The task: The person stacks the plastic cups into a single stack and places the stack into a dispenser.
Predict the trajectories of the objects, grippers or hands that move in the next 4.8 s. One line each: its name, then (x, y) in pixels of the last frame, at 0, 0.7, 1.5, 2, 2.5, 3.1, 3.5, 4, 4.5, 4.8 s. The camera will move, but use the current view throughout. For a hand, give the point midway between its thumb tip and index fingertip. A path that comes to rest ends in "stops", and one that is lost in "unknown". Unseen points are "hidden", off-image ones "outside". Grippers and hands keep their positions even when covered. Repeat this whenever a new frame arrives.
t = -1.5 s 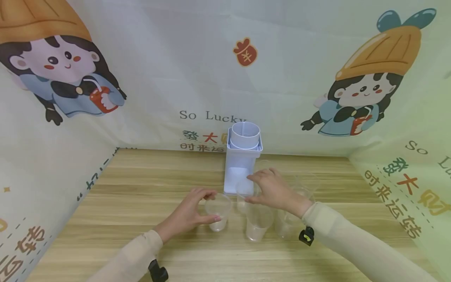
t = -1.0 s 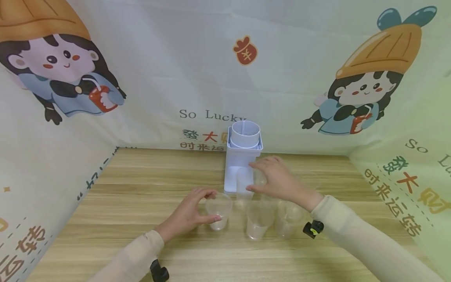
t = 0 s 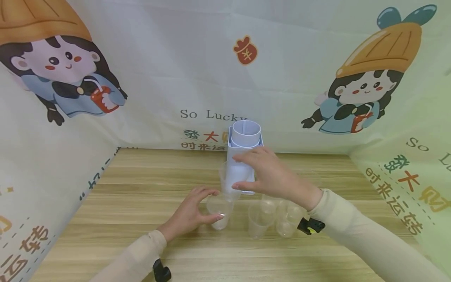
clear plastic cup: (233, 183) (225, 187) (221, 196) (220, 204) (220, 208) stops
right hand: (228, 170) (220, 174) (216, 183) (215, 192) (215, 194) (217, 194) (216, 195) (216, 194) (228, 187) (234, 190)

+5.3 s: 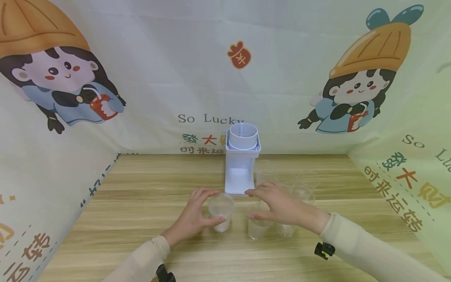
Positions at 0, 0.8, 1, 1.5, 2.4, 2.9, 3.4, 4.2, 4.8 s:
clear plastic cup: (259, 222) (260, 221) (260, 221) (258, 219) (254, 208) (251, 198) (248, 194) (241, 189) (232, 189)
right hand: (241, 199) (251, 209) (251, 210) (250, 208) (246, 196) (244, 188) (242, 183) (235, 179) (227, 178)

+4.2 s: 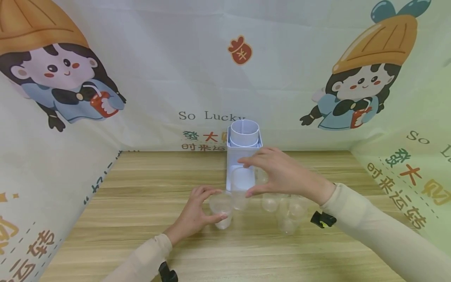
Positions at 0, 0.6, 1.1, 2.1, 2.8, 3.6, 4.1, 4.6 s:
clear plastic cup: (242, 187) (232, 187) (226, 188) (223, 196) (222, 202) (223, 206) stops
right hand: (236, 176) (228, 176) (222, 177) (217, 185) (216, 189) (215, 194) stops

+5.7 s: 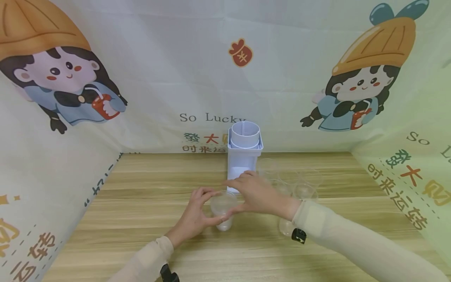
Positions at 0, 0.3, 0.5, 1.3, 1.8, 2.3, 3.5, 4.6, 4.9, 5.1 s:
clear plastic cup: (273, 200) (273, 200) (273, 200) (273, 200) (274, 194) (273, 194) (264, 196) (256, 197) (255, 197) (255, 194)
right hand: (220, 195) (230, 189) (241, 184) (265, 182) (264, 183) (263, 184) (254, 186) (248, 187) stops

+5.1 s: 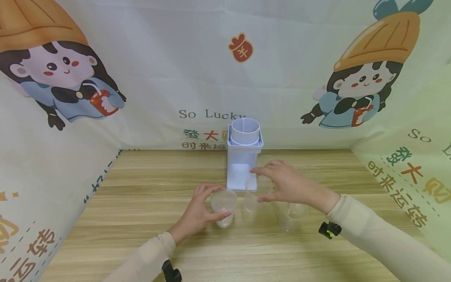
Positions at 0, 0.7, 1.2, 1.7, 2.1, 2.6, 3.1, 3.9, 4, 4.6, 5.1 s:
clear plastic cup: (254, 193) (251, 186) (245, 180) (233, 181) (225, 184) (224, 189) (224, 196) (224, 203) stops
right hand: (247, 183) (244, 174) (237, 169) (226, 168) (218, 171) (217, 177) (216, 183) (216, 191) stops

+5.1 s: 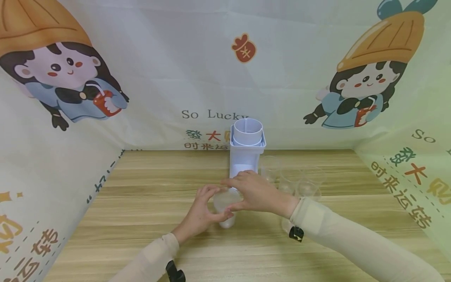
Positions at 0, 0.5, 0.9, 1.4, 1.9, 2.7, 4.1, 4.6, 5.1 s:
clear plastic cup: (289, 224) (289, 224) (289, 224) (289, 224) (289, 224) (299, 212) (278, 202) (266, 199) (258, 201)
right hand: (219, 193) (221, 186) (235, 181) (254, 184) (273, 193) (286, 203) (265, 190) (253, 189) (246, 189)

